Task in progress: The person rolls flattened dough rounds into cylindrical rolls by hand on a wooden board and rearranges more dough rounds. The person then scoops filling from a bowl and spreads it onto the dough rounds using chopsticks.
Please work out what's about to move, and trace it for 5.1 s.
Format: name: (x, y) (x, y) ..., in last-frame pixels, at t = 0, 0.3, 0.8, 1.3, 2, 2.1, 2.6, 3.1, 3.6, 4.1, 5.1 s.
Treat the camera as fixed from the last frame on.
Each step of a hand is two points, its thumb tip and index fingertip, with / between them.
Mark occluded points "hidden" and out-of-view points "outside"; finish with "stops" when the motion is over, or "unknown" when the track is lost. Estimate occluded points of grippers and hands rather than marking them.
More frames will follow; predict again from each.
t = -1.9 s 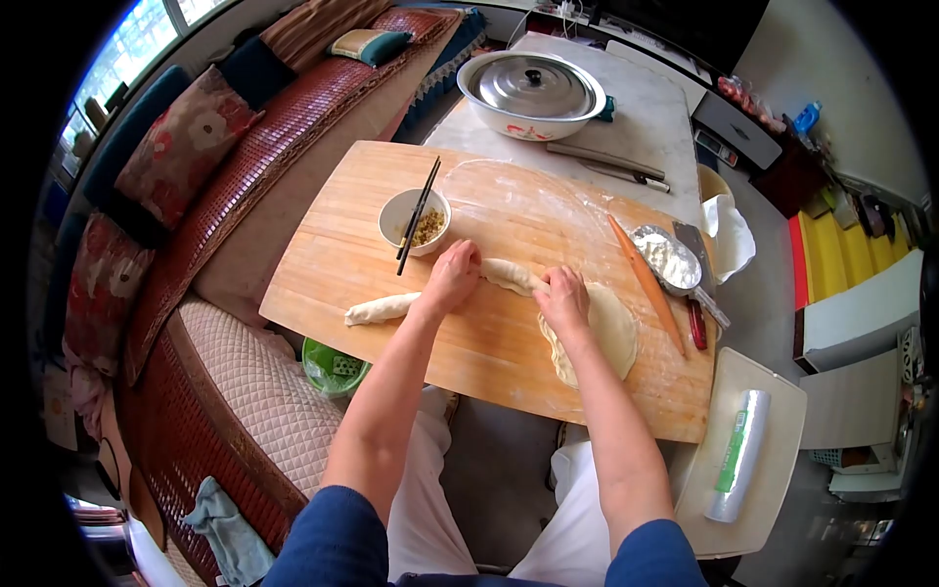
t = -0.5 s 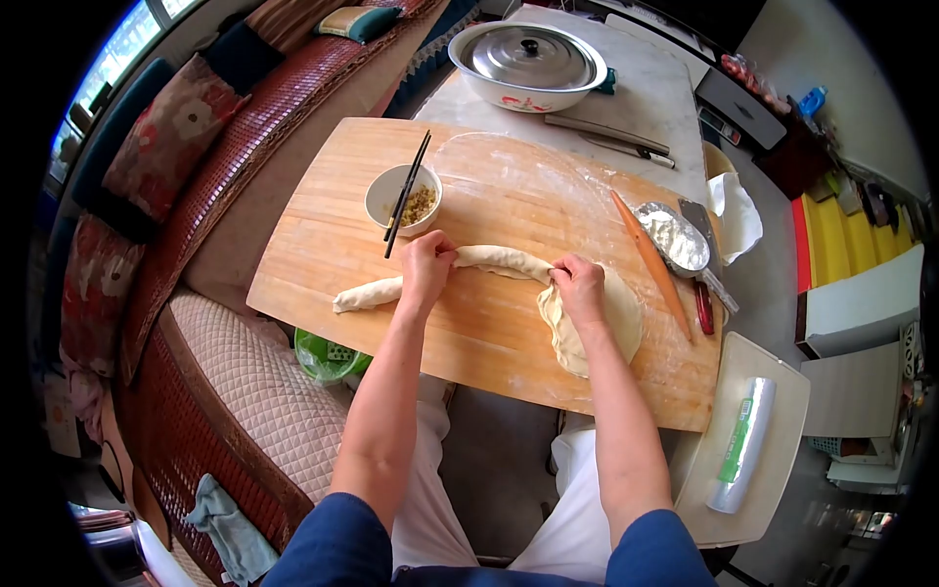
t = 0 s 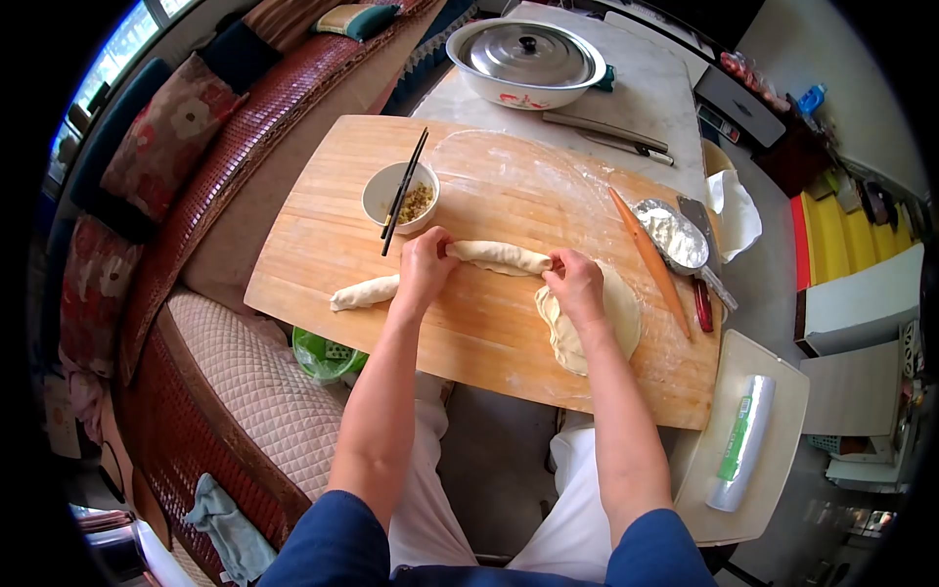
left hand: (452, 257)/(448, 240) (451, 253)/(449, 239) (453, 242)/(452, 242) (474, 249)/(476, 241) (476, 250)/(477, 240) (468, 247)/(469, 237) (479, 249)/(485, 238) (480, 230)/(479, 224) (476, 242)/(479, 235) (471, 246)/(476, 232) (482, 270)/(478, 251)
right hand: (545, 274)/(551, 260) (545, 267)/(548, 259) (548, 260)/(551, 253) (532, 263)/(535, 249) (555, 266)/(557, 250) (551, 270)/(553, 254) (541, 269)/(544, 267) (496, 246)/(497, 244) (503, 249)/(505, 230) (502, 253)/(501, 237) (502, 274)/(502, 247)

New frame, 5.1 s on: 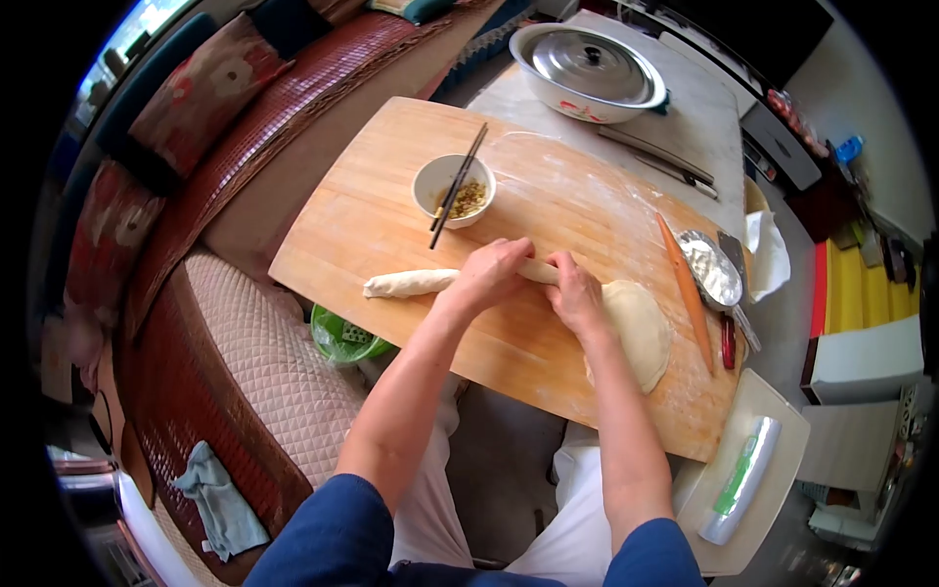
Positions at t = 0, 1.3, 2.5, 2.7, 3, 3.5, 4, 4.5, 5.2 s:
filled dough roll: (536, 270) (490, 319) (435, 318) (426, 315) (432, 315) (432, 320) (424, 310) (379, 244) (366, 249)
filled dough roll: (414, 282) (414, 282) (414, 282) (414, 282) (414, 282) (414, 282) (425, 282) (380, 223) (373, 227)
left hand: (528, 278)/(527, 259) (469, 328)/(456, 317) (378, 317)/(377, 307) (368, 314)/(369, 298) (407, 319)/(412, 306) (410, 330)/(421, 310) (429, 325)/(434, 275) (368, 254)/(375, 221) (599, 304)/(605, 291)
right hand: (546, 285)/(551, 258) (521, 335)/(536, 321) (487, 313)/(492, 307) (480, 319)/(484, 306) (472, 317)/(471, 309) (463, 327)/(458, 310) (454, 315)/(446, 299) (496, 302)/(490, 284) (657, 339)/(665, 325)

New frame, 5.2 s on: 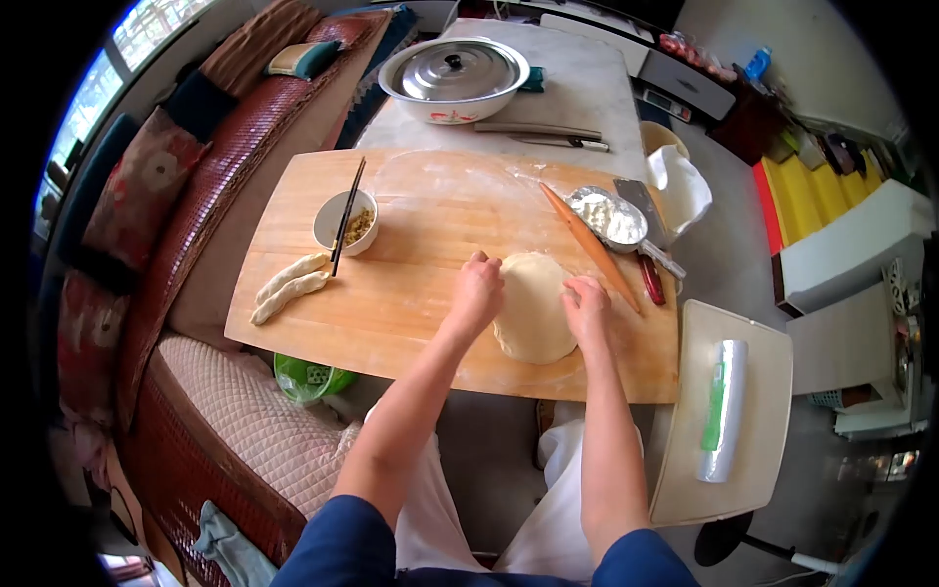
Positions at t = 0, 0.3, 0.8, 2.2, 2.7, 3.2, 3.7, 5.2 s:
flat dough round: (534, 307) (538, 306) (540, 306) (551, 305) (434, 312) (428, 298) stops
left hand: (496, 281)/(499, 268) (506, 269)/(506, 268) (512, 266)/(511, 263) (547, 278)/(550, 267) (403, 280)/(407, 273) (450, 287)/(453, 275) (499, 280)/(503, 272) (513, 308)/(503, 298)
right hand: (566, 296)/(570, 281) (565, 290)/(569, 276) (570, 279)/(572, 267) (567, 292)/(563, 276) (454, 282)/(446, 275) (556, 288)/(559, 272) (546, 283)/(543, 268) (532, 297)/(529, 298)

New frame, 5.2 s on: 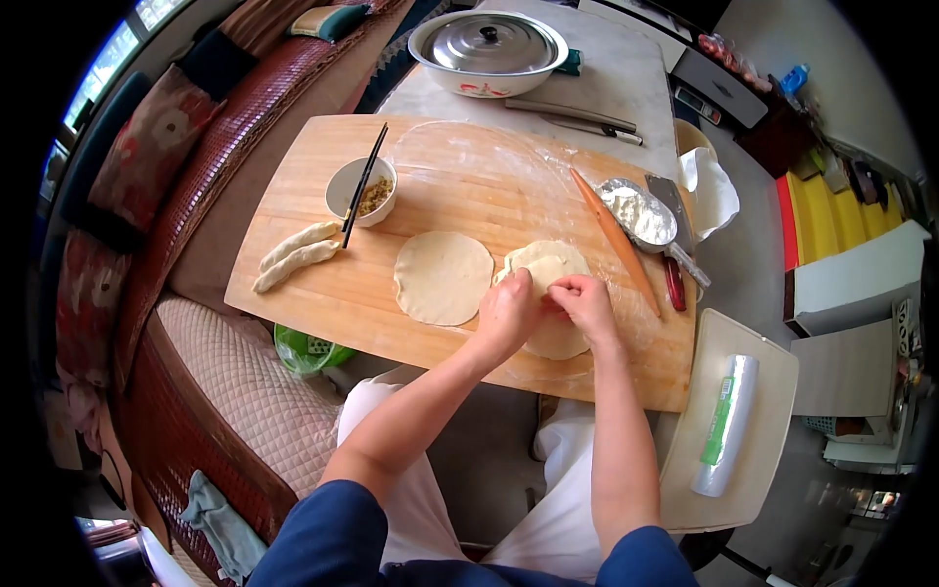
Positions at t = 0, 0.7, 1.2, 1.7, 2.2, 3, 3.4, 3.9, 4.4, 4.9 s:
flat dough round: (552, 296) (628, 293) (535, 263) (501, 210) stops
flat dough round: hidden (535, 296) (535, 296) (535, 296) (535, 296) (562, 303) (568, 302) (604, 330) (680, 355) (660, 359)
left hand: (533, 299)/(524, 288) (622, 256)/(623, 247) (508, 256)/(511, 222) (452, 225)/(452, 208) (431, 247)/(428, 237) (523, 277)/(521, 271) (525, 283)/(522, 278) (575, 291)/(581, 283) (642, 329)/(655, 322) (632, 342)/(643, 339)
right hand: (554, 289)/(550, 290) (637, 264)/(608, 270) (549, 251)/(548, 236) (528, 217)/(543, 188) (566, 246)/(571, 224) (573, 284)/(574, 269) (575, 288)/(568, 271) (586, 305)/(579, 285) (678, 357)/(676, 341) (656, 369)/(657, 356)

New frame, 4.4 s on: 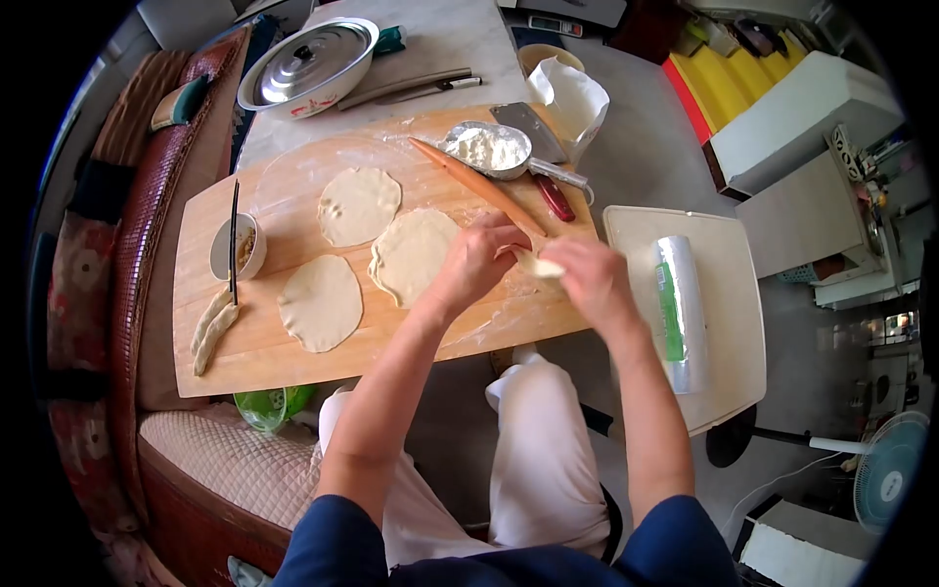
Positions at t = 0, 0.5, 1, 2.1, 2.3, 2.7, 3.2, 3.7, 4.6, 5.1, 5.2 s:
flat dough round: (538, 266) (542, 278) (598, 277) (545, 286) (528, 288) (541, 282) stops
flat dough round: (415, 255) (415, 255) (415, 255) (415, 255) (415, 255) (404, 255) (401, 257) (413, 240) (452, 207) (441, 194) (425, 185)
flat dough round: hidden hidden hidden hidden hidden hidden hidden (398, 252) (401, 280) (284, 177) (286, 191)
left hand: (510, 256)/(520, 243) (513, 272)/(522, 265) (528, 222)/(528, 213) (509, 280)/(514, 276) (376, 252)/(377, 245) (372, 257)/(367, 259) (384, 244)/(382, 246) (379, 244)/(382, 229) (384, 282)/(384, 270) (269, 181)/(270, 165) (277, 215)/(274, 196)
right hand: (559, 268)/(547, 253) (556, 288)/(552, 276) (628, 235)/(611, 229) (585, 265)/(583, 244) (538, 254)/(534, 238) (408, 262)/(403, 254) (405, 245)/(405, 243) (432, 234)/(428, 235) (485, 185)/(483, 173) (465, 179)/(468, 166) (435, 197)/(439, 180)

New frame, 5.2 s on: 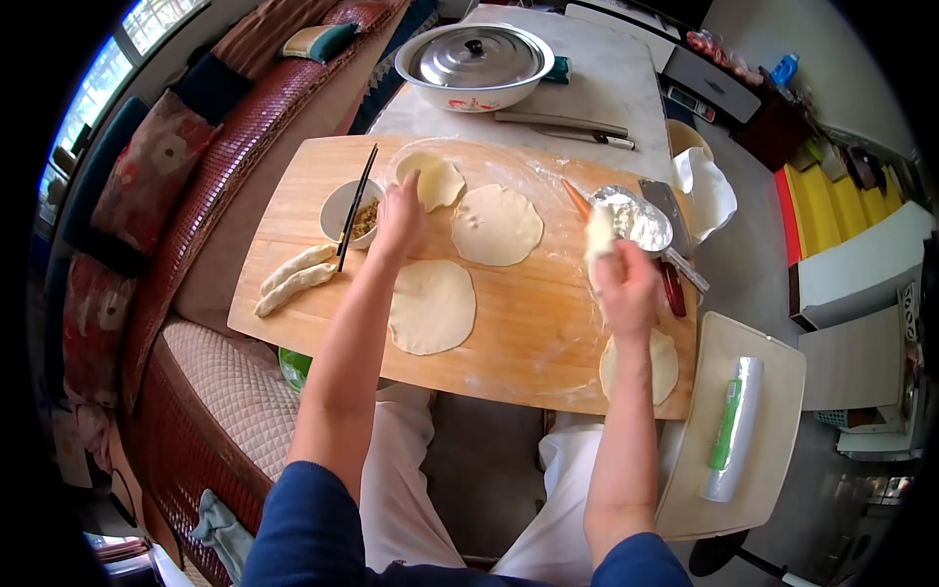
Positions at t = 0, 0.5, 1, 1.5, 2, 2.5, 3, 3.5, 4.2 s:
flat dough round: (600, 249) (542, 306) (531, 311) stops
white bowl of filling: (354, 214) (354, 214) (354, 214) (355, 214) (361, 211) (432, 215) (445, 202) (471, 197) (462, 193)
pair of black chopsticks: (357, 207) (357, 207) (357, 207) (355, 207) (360, 204) (439, 207) (544, 209) (545, 216) (561, 218)
left hand: (413, 200)/(416, 179) (519, 338)/(532, 332) (480, 312)/(497, 310) (333, 232)/(330, 222) (344, 237)/(343, 217) (415, 243)/(402, 209) (437, 230)/(409, 177) (465, 224)/(436, 174) (460, 220)/(427, 173)
right hand: (598, 261)/(606, 246) (572, 307)/(583, 286) (547, 314)/(550, 306) (500, 291)/(502, 283) (445, 264)/(435, 255) (440, 215)/(432, 208) (550, 191)/(542, 195) (532, 199)/(533, 205) (556, 200)/(555, 206)

